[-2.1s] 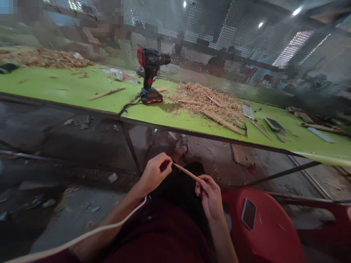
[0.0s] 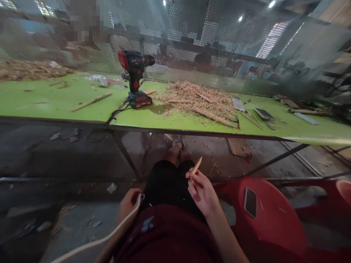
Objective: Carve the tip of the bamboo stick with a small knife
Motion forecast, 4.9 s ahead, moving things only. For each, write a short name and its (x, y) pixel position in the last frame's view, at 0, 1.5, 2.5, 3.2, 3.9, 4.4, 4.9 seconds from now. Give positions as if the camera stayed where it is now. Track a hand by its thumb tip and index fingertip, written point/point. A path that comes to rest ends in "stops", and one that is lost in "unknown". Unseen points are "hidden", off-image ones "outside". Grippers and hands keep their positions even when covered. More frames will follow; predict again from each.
short pointed bamboo stick: (195, 169) (185, 178) (157, 169) (151, 177) stops
left hand: (143, 194)/(141, 193) (170, 172)/(170, 174) (163, 166)/(166, 165) (157, 174)/(158, 174) stops
right hand: (192, 174)/(190, 172) (198, 184)/(196, 178) (199, 176)/(196, 170) (187, 198)/(181, 198) (188, 196)/(183, 199) (202, 182)/(201, 182) (230, 180)/(231, 178)

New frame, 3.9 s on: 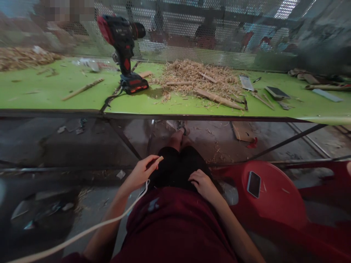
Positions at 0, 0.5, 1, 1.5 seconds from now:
right hand: (192, 181)/(188, 183) (207, 167)/(205, 167) (235, 165)/(237, 163) (230, 168)/(232, 165)

